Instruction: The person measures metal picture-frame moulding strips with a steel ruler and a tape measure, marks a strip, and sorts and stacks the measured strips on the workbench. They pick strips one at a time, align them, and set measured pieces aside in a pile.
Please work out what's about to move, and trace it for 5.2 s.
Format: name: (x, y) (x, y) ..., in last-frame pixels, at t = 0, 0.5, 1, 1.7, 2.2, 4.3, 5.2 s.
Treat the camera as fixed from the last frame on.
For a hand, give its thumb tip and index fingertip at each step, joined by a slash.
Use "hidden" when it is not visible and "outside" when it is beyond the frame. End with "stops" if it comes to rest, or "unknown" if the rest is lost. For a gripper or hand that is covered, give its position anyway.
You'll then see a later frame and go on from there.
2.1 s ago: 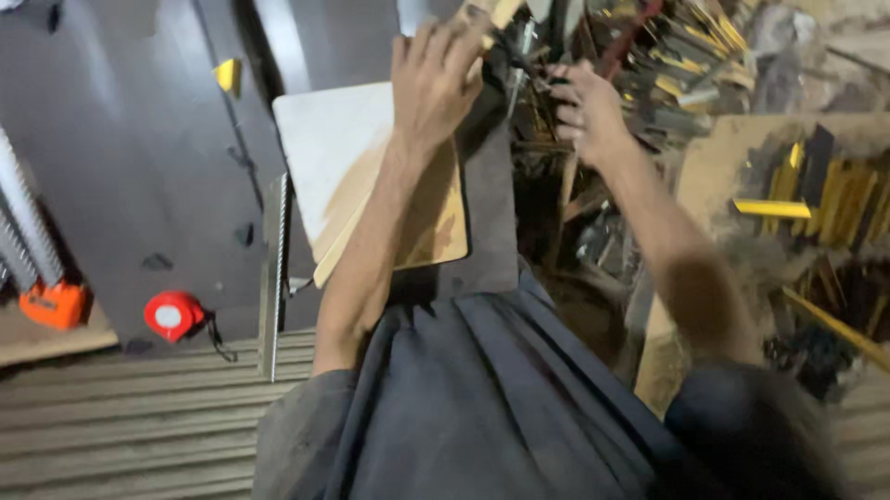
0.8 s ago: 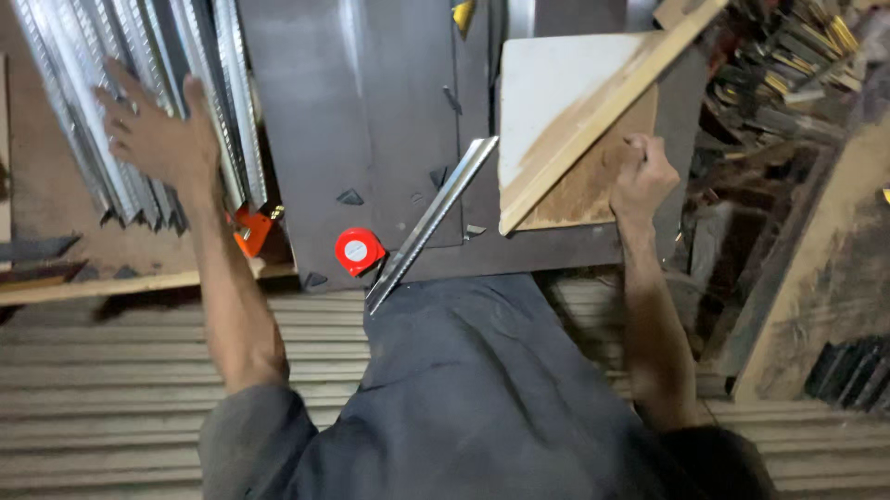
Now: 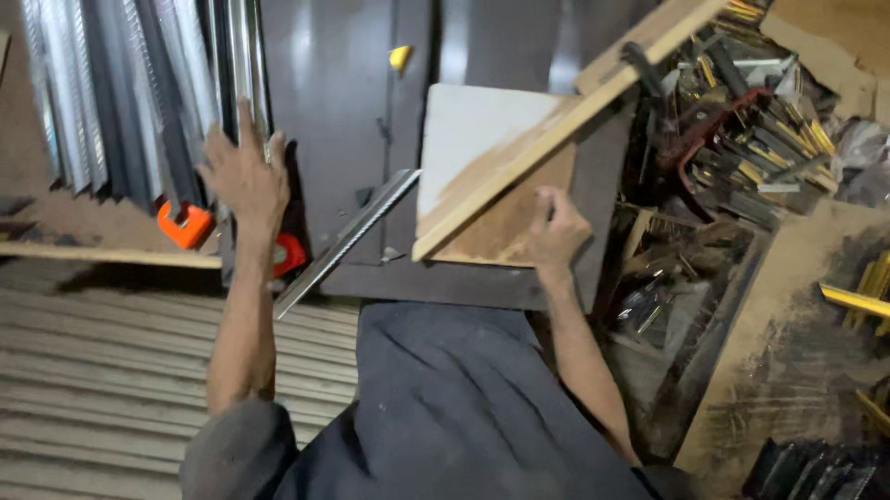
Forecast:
wooden mitre sled with diagonal fence: (498, 175) (498, 175) (498, 175) (498, 175) (498, 175) hidden (499, 144)
silver moulding strip: (348, 243) (348, 243) (323, 206) (456, 301) stops
silver moulding strip: hidden hidden hidden hidden (242, 161) hidden (468, 282)
silver moulding strip: hidden hidden hidden hidden hidden (213, 108) (506, 139)
left hand: (277, 129)/(228, 93) (249, 149)/(204, 116) (311, 243)/(299, 240) (418, 269)/(418, 258) (267, 137)/(248, 131) (239, 126)/(197, 104) (446, 248)/(439, 216)
right hand: (545, 189)/(542, 189) (536, 192)/(533, 195) (542, 194)/(539, 196) (529, 175)/(534, 178) (528, 188)/(534, 189) unknown

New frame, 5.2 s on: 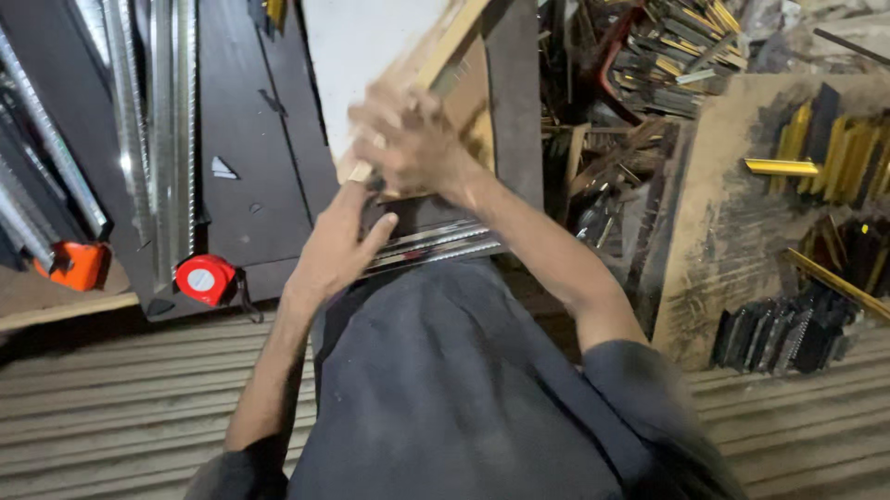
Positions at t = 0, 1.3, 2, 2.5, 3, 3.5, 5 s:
silver moulding strip: (410, 76) hidden (403, 251) (403, 251) (403, 251) (403, 251) hidden
silver moulding strip: hidden (129, 74) (279, 118) (400, 79) (401, 134) (402, 192) (404, 232)
silver moulding strip: hidden hidden hidden (160, 138) (164, 100) (70, 151) (413, 84)
silver moulding strip: hidden hidden hidden (186, 95) (186, 95) (186, 95) (117, 74)
left hand: (378, 212)/(361, 179) (144, 174)/(133, 171) (245, 214)/(231, 211) (328, 185)/(318, 177) (183, 174)/(145, 158) (106, 198)/(60, 198) (138, 162)/(118, 163)

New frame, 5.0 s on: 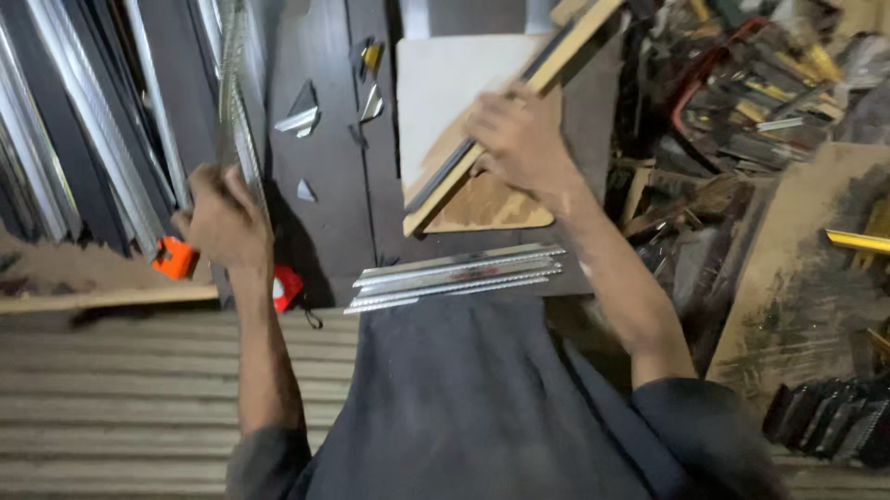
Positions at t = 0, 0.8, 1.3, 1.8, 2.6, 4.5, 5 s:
wooden mitre sled with diagonal fence: (480, 135) (471, 137) (470, 143) (465, 34) (483, 145) hidden (484, 135)
silver moulding strip: (487, 125) (466, 259) (466, 259) (466, 259) hidden hidden hidden
silver moulding strip: (231, 97) (470, 123) (473, 141) (430, 38) (451, 256) (451, 256) hidden
silver moulding strip: hidden hidden hidden (155, 99) (493, 140) hidden hidden
silver moulding strip: hidden hidden hidden hidden (201, 128) hidden (458, 202)
silver moulding strip: hidden hidden hidden hidden (144, 104) (164, 138) (186, 142)
left hand: (236, 172)/(220, 172) (400, 207)/(390, 202) (398, 232)/(387, 230) (193, 141)/(168, 129) (230, 144)/(197, 119) (225, 171)/(198, 161) (193, 180)/(172, 167)
right hand: (469, 167)/(464, 137) (468, 124)/(470, 102) (463, 190)/(448, 153) (475, 49)/(466, 14) (479, 167)/(470, 159) unknown

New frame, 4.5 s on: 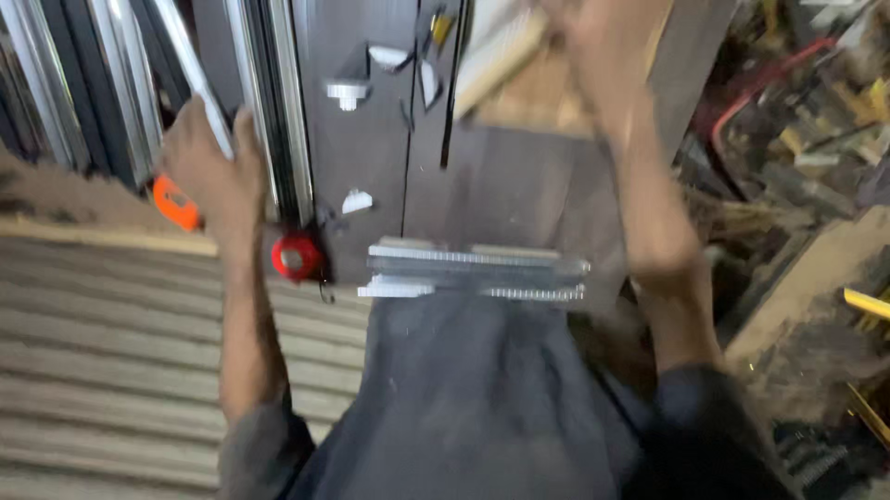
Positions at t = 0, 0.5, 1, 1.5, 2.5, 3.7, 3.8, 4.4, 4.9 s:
wooden mitre sled with diagonal fence: hidden (540, 139) (540, 139) (522, 137) (538, 140) (565, 33) (556, 93) (545, 129) (533, 138)
silver moulding strip: hidden (496, 200) (492, 279) hidden hidden hidden hidden hidden hidden
silver moulding strip: (195, 76) (213, 78) (505, 145) (524, 126) (487, 252) (482, 264) (482, 264) hidden hidden
silver moulding strip: hidden hidden hidden hidden (155, 54) (511, 36) (553, 75) (480, 243) (480, 243)
silver moulding strip: hidden hidden hidden hidden hidden (206, 43) (207, 51) (389, 91) (508, 114)
left hand: (256, 124)/(228, 107) (216, 121)/(194, 103) (376, 214)/(368, 210) (427, 203)/(417, 202) (205, 151)/(183, 137) (257, 123)/(233, 104) (253, 133)/(228, 120) (347, 207)/(337, 199) (433, 194)/(420, 192)

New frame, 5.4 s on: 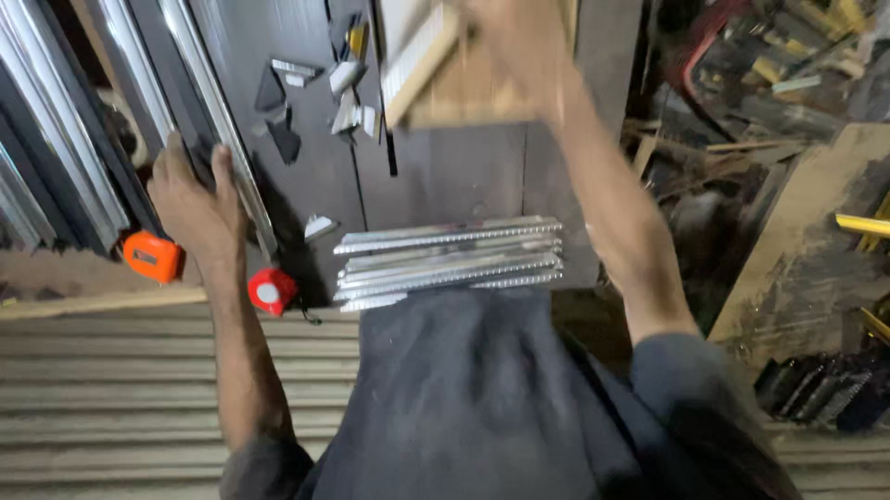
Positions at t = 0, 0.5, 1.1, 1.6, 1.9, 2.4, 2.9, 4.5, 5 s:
wooden mitre sled with diagonal fence: (480, 35) (481, 123) (481, 123) (481, 123) (481, 123) (467, 115) hidden (481, 107) (481, 107)
silver moulding strip: (428, 42) (467, 155) (481, 198) (481, 204) (479, 205) (479, 205) (479, 205) hidden hidden
silver moulding strip: hidden (57, 126) (197, 169) (348, 175) (441, 179) (459, 112) hidden (499, 232) (504, 229)
silver moulding strip: (139, 76) (139, 76) (139, 76) (139, 76) (139, 76) (139, 76) (168, 103) (226, 152) hidden
left hand: (224, 154)/(191, 138) (120, 182)/(83, 168) (166, 153)/(171, 162) (57, 41)/(73, 34) (345, 221)/(340, 214) (391, 193)/(382, 184) (231, 148)/(206, 138) (245, 244)/(241, 239) unknown
right hand: (462, 37)/(448, 32) (464, 170)/(462, 168) (473, 234)/(467, 213) (485, 226)/(477, 209) (444, 214)/(440, 195) (461, 143)/(457, 91) unknown

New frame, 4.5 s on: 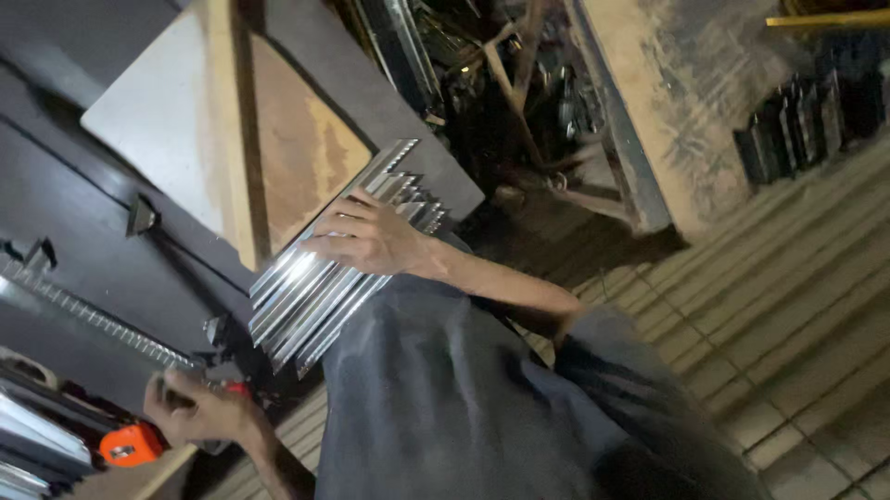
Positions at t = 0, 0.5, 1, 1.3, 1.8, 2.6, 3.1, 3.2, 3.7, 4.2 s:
silver moulding strip: (97, 322) hidden hidden hidden hidden hidden hidden hidden (34, 310) (261, 246)
right hand: (321, 258)/(300, 246) (329, 247)/(314, 234) (339, 239)/(326, 225) (376, 240)/(366, 224) (431, 218)/(408, 155) (435, 213)/(427, 197) (449, 184)/(442, 170) (456, 173)/(449, 163) (435, 160)/(417, 156) (271, 264)/(244, 247)

